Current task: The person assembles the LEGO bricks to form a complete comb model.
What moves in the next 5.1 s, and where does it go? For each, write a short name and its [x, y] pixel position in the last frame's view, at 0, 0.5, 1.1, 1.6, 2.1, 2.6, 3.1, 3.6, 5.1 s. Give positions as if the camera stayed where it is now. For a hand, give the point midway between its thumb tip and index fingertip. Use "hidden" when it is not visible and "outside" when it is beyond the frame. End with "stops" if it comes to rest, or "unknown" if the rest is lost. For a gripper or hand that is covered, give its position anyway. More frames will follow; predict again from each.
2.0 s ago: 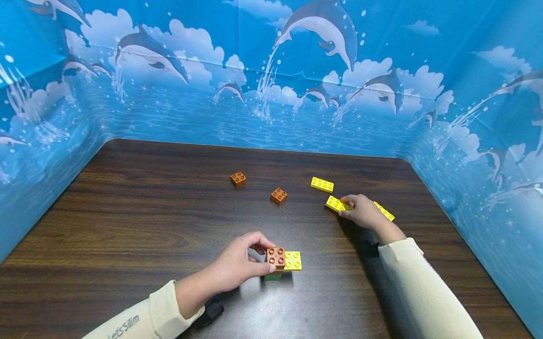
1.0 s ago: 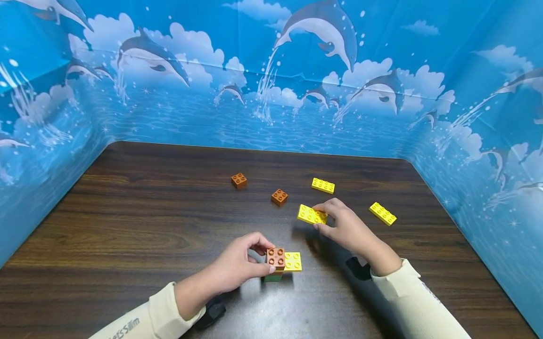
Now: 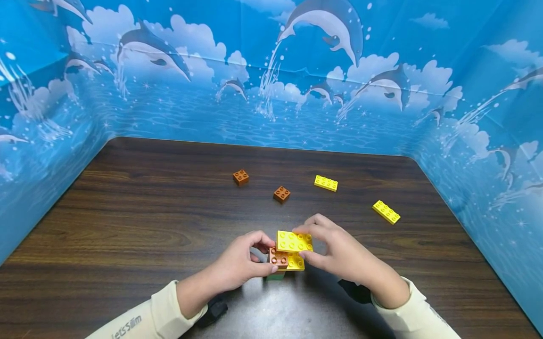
yellow 2x4 LEGO plate: [294, 242] [290, 249] [289, 252] stops
left hand: [271, 258] [270, 258] [270, 258] [273, 256] [273, 254] [273, 255] [273, 256] [260, 216] [233, 172]
right hand: [290, 246] [285, 252] [284, 256] stops

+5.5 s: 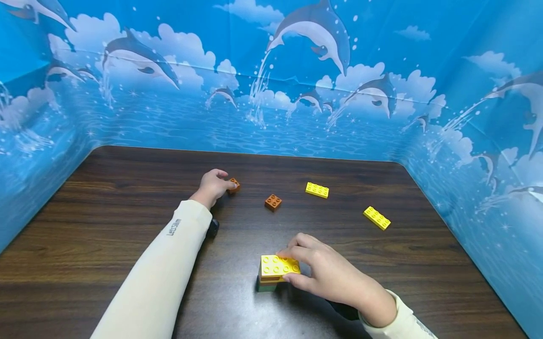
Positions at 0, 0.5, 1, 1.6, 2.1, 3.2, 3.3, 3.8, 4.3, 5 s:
brown 2x2 LEGO brick: [233, 185] [233, 185] [232, 182] [235, 175] [246, 184] [264, 223] [265, 227] [271, 247] [272, 258] [272, 262]
left hand: [224, 180] [227, 185] [226, 182] [230, 175] [240, 184] [259, 223] [260, 228] [267, 248] [268, 259] [268, 264]

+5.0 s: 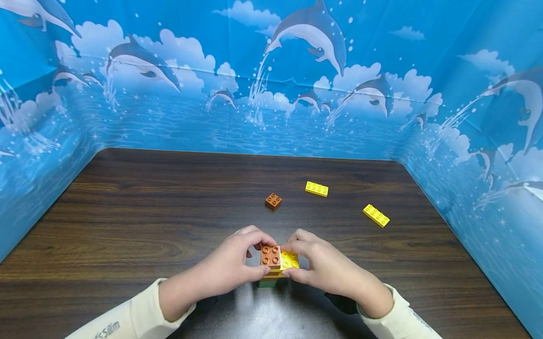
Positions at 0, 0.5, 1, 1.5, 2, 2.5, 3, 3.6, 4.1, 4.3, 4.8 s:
right hand: [274, 265] [274, 265] [271, 260] [271, 259] [271, 260] [271, 259] [293, 234] [332, 211] [351, 207] [356, 207] [366, 211]

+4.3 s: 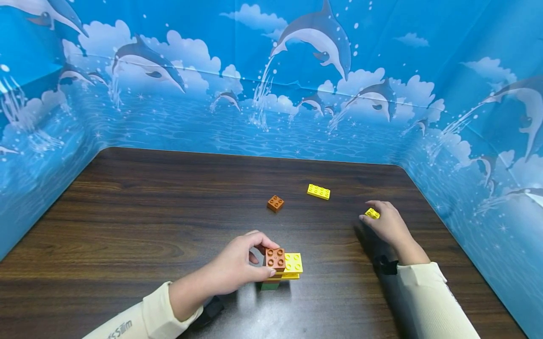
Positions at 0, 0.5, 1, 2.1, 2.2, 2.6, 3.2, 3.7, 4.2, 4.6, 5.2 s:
yellow 2x4 LEGO plate: [375, 216] [377, 216] [377, 218] [367, 209] [363, 207] [346, 204] [324, 217] [315, 233] [307, 257] [301, 267] [295, 269]
right hand: [358, 210] [368, 214] [371, 216] [360, 210] [356, 207] [338, 205] [311, 218] [298, 233] [286, 254] [281, 263] [279, 268]

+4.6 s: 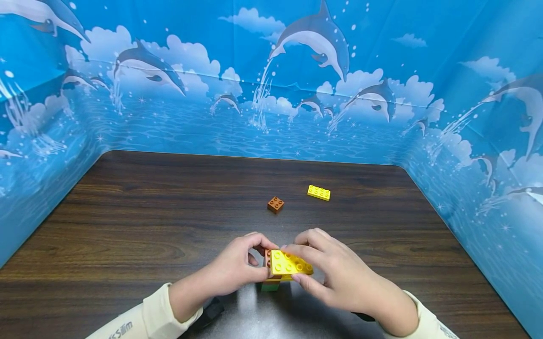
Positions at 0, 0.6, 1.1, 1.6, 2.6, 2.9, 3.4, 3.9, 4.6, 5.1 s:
yellow 2x4 LEGO plate: [292, 263] [289, 267] [289, 260] [287, 256] stops
left hand: [270, 262] [270, 262] [270, 263] [269, 263] [270, 263] [271, 262] [269, 255] [269, 257] [268, 258] [267, 250]

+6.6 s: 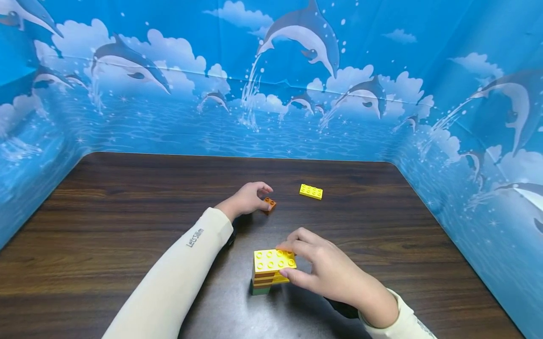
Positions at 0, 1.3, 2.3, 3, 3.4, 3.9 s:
brown 2x2 LEGO brick: [268, 204] [266, 204] [254, 201] [252, 208] [257, 222] [265, 242]
left hand: [265, 200] [260, 205] [250, 203] [249, 209] [254, 224] [262, 244]

